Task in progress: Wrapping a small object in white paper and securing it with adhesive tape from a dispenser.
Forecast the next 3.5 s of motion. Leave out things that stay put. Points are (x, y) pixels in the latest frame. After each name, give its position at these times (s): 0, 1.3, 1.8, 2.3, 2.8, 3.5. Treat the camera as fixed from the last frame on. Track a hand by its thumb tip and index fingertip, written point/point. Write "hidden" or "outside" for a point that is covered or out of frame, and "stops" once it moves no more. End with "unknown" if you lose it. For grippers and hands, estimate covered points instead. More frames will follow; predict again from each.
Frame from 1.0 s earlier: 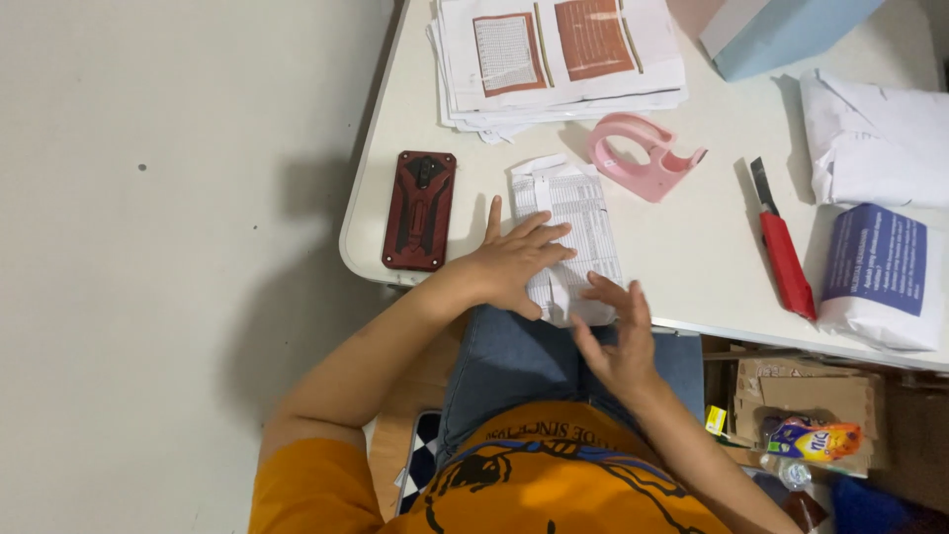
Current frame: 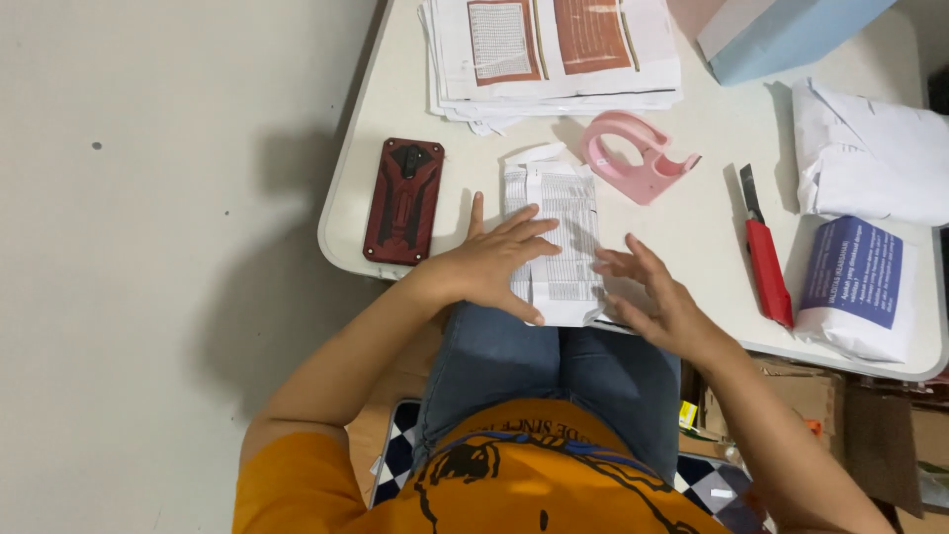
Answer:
white printed wrapping paper: (552, 240) (547, 234) (544, 235) (560, 232) (585, 232) (543, 238)
left hand: (540, 324)/(555, 256) (547, 300)/(566, 230) (548, 298)/(536, 225) (563, 311)/(552, 260) (569, 307)/(576, 245) (530, 301)/(528, 260)
right hand: (614, 304)/(629, 231) (588, 299)/(611, 217) (587, 297)/(612, 214) (609, 273)/(691, 224) (663, 278)/(757, 242) (554, 300)/(591, 217)

